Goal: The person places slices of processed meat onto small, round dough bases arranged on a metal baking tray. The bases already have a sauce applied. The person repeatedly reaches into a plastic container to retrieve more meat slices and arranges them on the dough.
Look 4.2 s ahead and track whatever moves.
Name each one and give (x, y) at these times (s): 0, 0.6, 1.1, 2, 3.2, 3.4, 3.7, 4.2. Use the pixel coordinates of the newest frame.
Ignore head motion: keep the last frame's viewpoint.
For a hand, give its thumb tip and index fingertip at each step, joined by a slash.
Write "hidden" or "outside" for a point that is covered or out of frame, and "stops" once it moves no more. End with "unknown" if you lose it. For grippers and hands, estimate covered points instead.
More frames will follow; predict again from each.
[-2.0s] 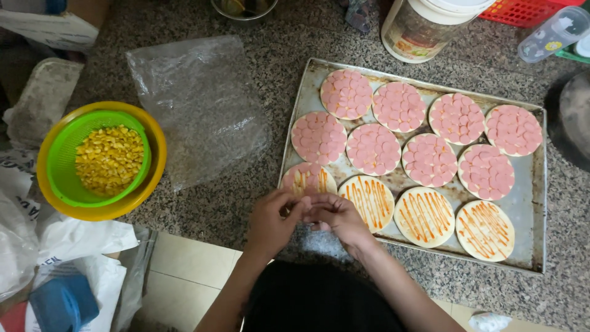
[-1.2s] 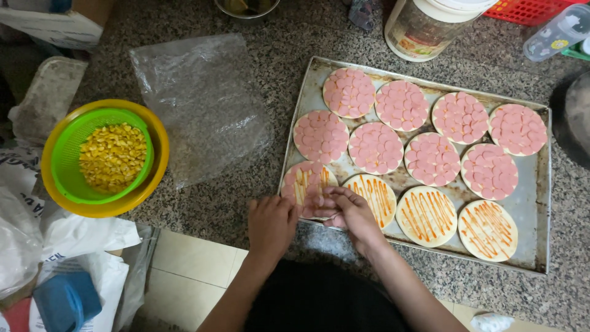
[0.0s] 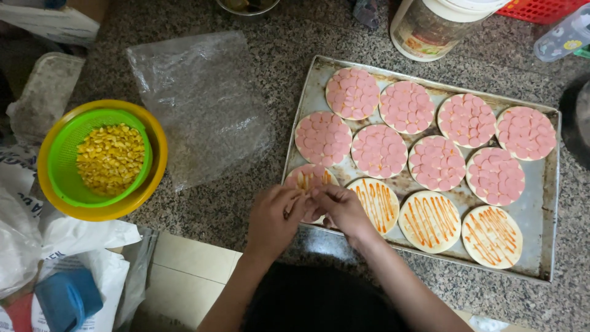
handful of pink meat slices: (318, 205) (321, 199) hidden hidden hidden (334, 190) (339, 190) (327, 191)
left hand: (303, 194)/(301, 194) (293, 178)/(290, 180) (296, 173)/(291, 181) (306, 177)/(298, 184) (283, 172)/(280, 175) (322, 184)/(320, 176) (339, 204)/(337, 198) (326, 188)/(327, 179)
right hand: (313, 192)/(308, 196) (320, 187)/(314, 185) (311, 187)/(303, 178) (319, 180)/(310, 172) (319, 169)/(310, 172) (345, 158)/(320, 161) (351, 164)/(323, 165) (340, 177)/(324, 182)

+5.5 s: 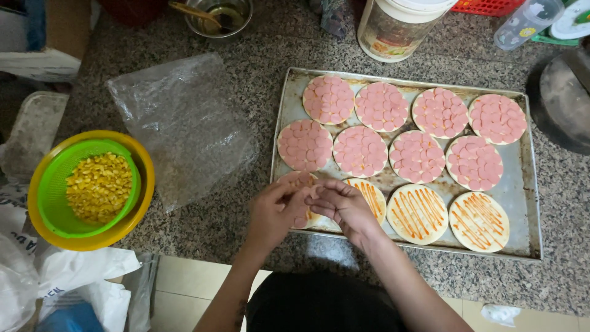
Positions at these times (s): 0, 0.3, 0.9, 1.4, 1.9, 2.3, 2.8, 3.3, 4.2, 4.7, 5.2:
handful of pink meat slices: (315, 193) (327, 192) (324, 193) (318, 194) (319, 195) (324, 192) (320, 195) (311, 210) hidden hidden hidden
left hand: (308, 189)/(305, 191) (285, 186)/(282, 187) (294, 186)/(288, 190) (305, 190)/(300, 185) (308, 190)/(302, 193) (295, 201)/(292, 200) (289, 194)/(283, 198) (304, 204)/(304, 197) (288, 207)/(282, 208) (283, 197)/(280, 197) (486, 206)/(491, 197)
right hand: (318, 191)/(313, 183) (327, 189)/(324, 183) (324, 192)/(322, 186) (322, 189)/(317, 187) (322, 190)/(315, 190) (329, 187)/(324, 188) (322, 194)/(318, 193) (309, 212)/(301, 203) (317, 205)/(310, 199) (336, 192)/(330, 191) (552, 222)/(543, 214)

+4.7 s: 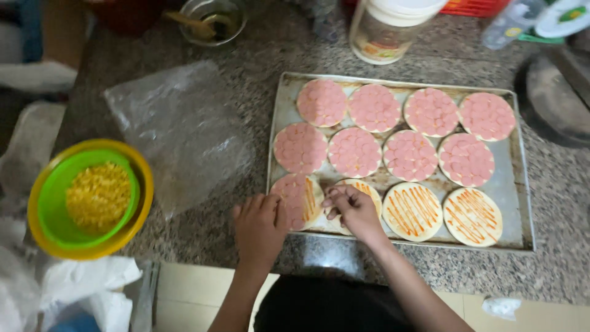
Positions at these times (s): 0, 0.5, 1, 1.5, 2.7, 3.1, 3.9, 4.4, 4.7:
handful of pink meat slices: hidden hidden hidden hidden (511, 202) (409, 198) (335, 196) (325, 199) (322, 199)
left hand: (282, 201)/(279, 201) (479, 202)/(483, 193) outside outside (533, 210)/(528, 198) (418, 201)/(415, 198) (285, 197)/(282, 194) (280, 191)/(275, 194) (279, 191)/(272, 199)
right hand: (334, 194)/(328, 193) (544, 215)/(535, 208) outside outside (521, 200)/(507, 197) (418, 195)/(405, 191) (334, 196)/(329, 190) (323, 197)/(322, 196) (321, 197)/(319, 196)

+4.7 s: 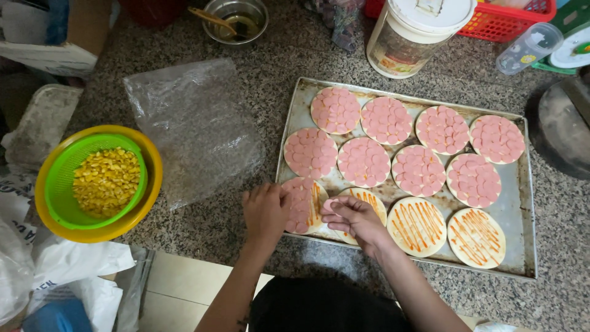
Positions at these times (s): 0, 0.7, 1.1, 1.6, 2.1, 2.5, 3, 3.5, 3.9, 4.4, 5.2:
handful of pink meat slices: (330, 207) (318, 220) (324, 218) (319, 217) (327, 219) (329, 223) (345, 206) (382, 198) (378, 197) (377, 197) (350, 205)
left hand: (288, 193)/(280, 201) (296, 206)/(292, 208) (289, 206)/(287, 205) (313, 204)/(309, 204) (315, 201)/(314, 201) (324, 205)/(324, 208) (336, 197)/(332, 198) (367, 177)/(363, 179) (361, 174)/(355, 177) (377, 195)/(373, 191) (320, 187)/(318, 184)
right hand: (329, 204)/(327, 203) (313, 212)/(307, 209) (321, 209)/(316, 206) (319, 215)/(315, 203) (328, 208)/(320, 206) (324, 209)/(318, 219) (339, 202)/(338, 200) (387, 197)/(383, 185) (384, 194)/(380, 187) (387, 186)/(378, 181) (353, 205)/(349, 194)

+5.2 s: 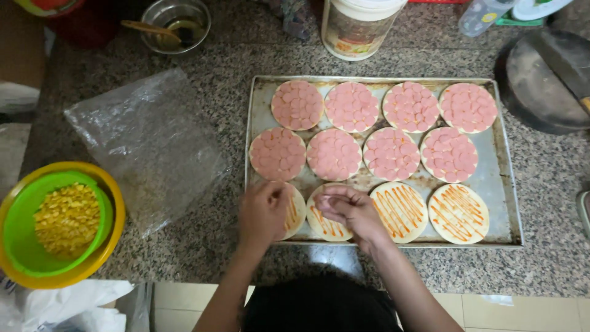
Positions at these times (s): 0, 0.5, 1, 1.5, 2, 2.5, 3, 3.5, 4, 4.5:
handful of pink meat slices: (324, 202) (329, 202) (328, 202) (315, 216) (310, 221) hidden hidden hidden hidden hidden
left hand: (288, 190)/(286, 188) (288, 191)/(283, 193) (287, 188)/(281, 193) (312, 205)/(303, 209) (298, 212)/(291, 214) (298, 197)/(291, 199) (293, 192)/(287, 195) (295, 204)/(295, 200) (396, 194)/(399, 189) (581, 220)/(584, 213)
right hand: (327, 202)/(323, 191) (331, 207)/(324, 194) (325, 203)/(322, 198) (313, 213)/(309, 204) (308, 217)/(304, 212) (326, 203)/(322, 201) (323, 203)/(320, 202) (328, 204)/(324, 202) (464, 205)/(455, 205) outside

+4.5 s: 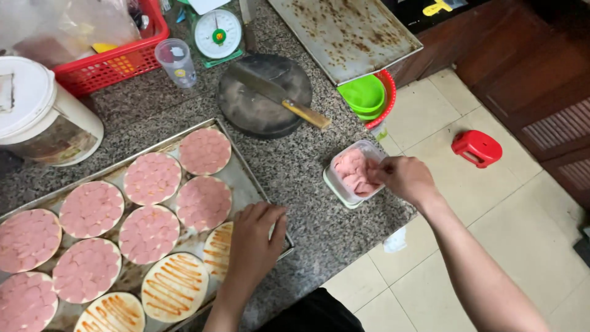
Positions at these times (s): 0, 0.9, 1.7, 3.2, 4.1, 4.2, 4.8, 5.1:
handful of pink meat slices: hidden (350, 168) (341, 174) (129, 324) outside outside outside outside
left hand: (284, 219)/(288, 210) (286, 227)/(286, 220) (285, 228)/(287, 220) outside outside outside outside outside
right hand: (371, 173)/(377, 177) (354, 179)/(342, 177) (337, 166)/(329, 166) (116, 331)/(116, 318) (109, 325)/(111, 329) (107, 326)/(110, 331) outside (101, 329)/outside

